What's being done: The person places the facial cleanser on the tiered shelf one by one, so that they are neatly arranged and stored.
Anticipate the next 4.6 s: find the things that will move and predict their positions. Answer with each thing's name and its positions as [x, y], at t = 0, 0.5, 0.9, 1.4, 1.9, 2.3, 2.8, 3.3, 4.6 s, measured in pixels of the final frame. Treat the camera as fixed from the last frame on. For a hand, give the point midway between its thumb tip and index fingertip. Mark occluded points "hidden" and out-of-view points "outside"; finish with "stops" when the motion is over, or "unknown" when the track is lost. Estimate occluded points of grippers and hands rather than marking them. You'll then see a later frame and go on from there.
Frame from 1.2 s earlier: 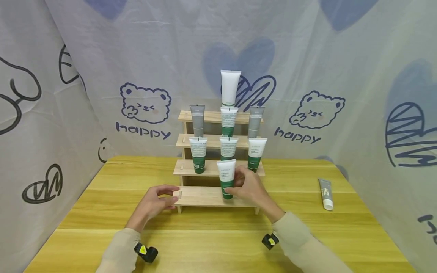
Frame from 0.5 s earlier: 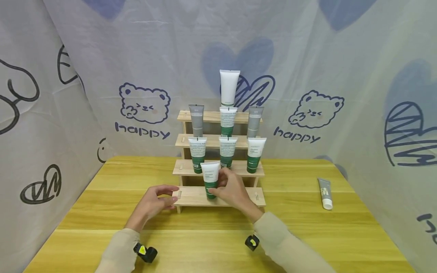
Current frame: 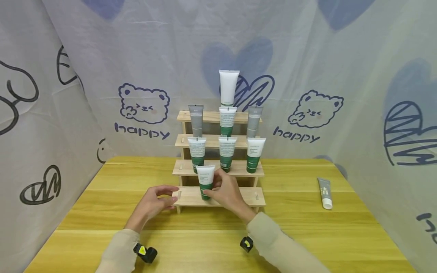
right hand: [206, 182] [205, 184] [206, 183] [232, 175] [274, 168] [295, 174] [311, 181] [322, 186] [316, 190]

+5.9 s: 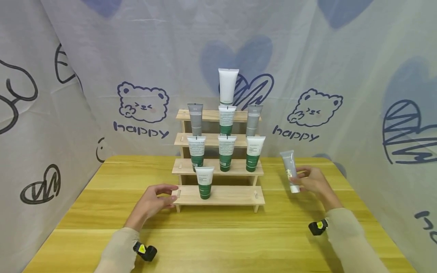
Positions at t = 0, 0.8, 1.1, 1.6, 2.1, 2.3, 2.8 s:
gray cleanser tube with white cap: [291, 171] [281, 170] [276, 171] [266, 174] [256, 178] [253, 180] hidden
right hand: [286, 173] [277, 172] [272, 173] [263, 177] [253, 182] [250, 183] unknown

